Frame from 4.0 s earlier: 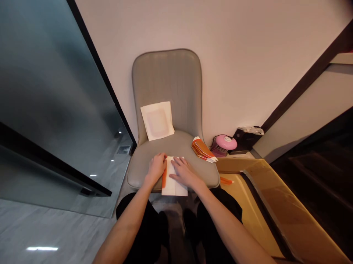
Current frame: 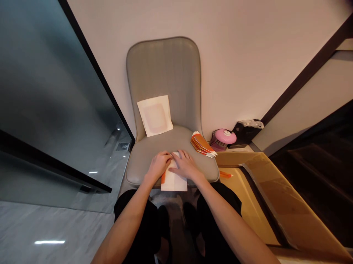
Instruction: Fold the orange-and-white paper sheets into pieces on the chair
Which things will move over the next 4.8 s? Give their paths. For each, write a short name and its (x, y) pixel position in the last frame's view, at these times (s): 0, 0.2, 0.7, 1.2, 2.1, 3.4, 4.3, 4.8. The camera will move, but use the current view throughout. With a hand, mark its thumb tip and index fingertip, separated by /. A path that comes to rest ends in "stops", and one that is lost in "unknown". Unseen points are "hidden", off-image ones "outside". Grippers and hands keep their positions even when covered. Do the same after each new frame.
left hand: (171, 160)/(174, 160) (170, 160)/(174, 160) (164, 155)/(165, 153) (165, 156)/(165, 155) (167, 160)/(170, 161) stops
right hand: (169, 168)/(172, 153) (169, 168)/(172, 154) (172, 160)/(170, 158) (171, 165)/(169, 158) stops

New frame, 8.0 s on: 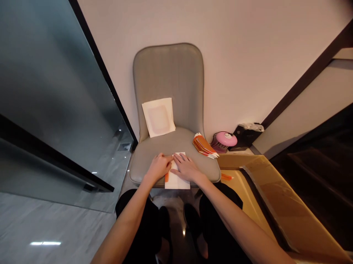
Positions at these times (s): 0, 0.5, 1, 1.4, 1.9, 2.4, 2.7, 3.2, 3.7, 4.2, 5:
left hand: (170, 163)/(174, 161) (165, 167)/(167, 165) (173, 156)/(172, 156) (173, 157)/(175, 155) (173, 160)/(175, 153) (172, 155)/(171, 155) (172, 156)/(171, 155) (173, 155)/(175, 158) (172, 157)/(174, 158) (173, 159)/(180, 158) (172, 159)/(176, 155)
right hand: (171, 169)/(172, 156) (170, 169)/(172, 156) (176, 160)/(175, 152) (176, 160)/(175, 153) (176, 160)/(176, 153) (177, 159)/(179, 149) (178, 159)/(180, 150) (180, 156)/(182, 146) (181, 155)/(180, 153) (183, 155)/(182, 154) (181, 157)/(177, 156)

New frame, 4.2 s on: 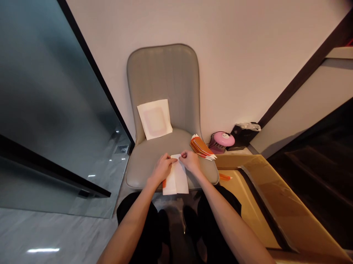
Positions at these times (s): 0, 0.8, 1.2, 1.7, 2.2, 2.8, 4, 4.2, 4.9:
right hand: (181, 158)/(180, 157) (178, 161)/(175, 160) (178, 162)/(174, 160) (178, 163)/(174, 161) (178, 163)/(172, 163) (178, 162)/(173, 164) (176, 161)/(173, 160) stops

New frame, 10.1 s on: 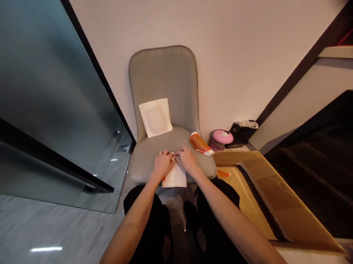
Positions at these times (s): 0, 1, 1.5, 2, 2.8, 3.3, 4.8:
orange-and-white paper sheet: (174, 171) (174, 171) (174, 170) (174, 171) (180, 174) (174, 160) (170, 167)
left hand: (172, 160)/(174, 157) (172, 159)/(175, 154) (171, 159)/(174, 153) (171, 160)/(175, 153) (170, 161)/(170, 162) (171, 162)/(168, 172) (165, 158)/(167, 160)
right hand: (176, 158)/(175, 156) (180, 161)/(181, 162) (176, 161)/(175, 154) (183, 169)/(182, 160) (177, 157)/(177, 155) (179, 161)/(180, 154) (172, 162)/(168, 157)

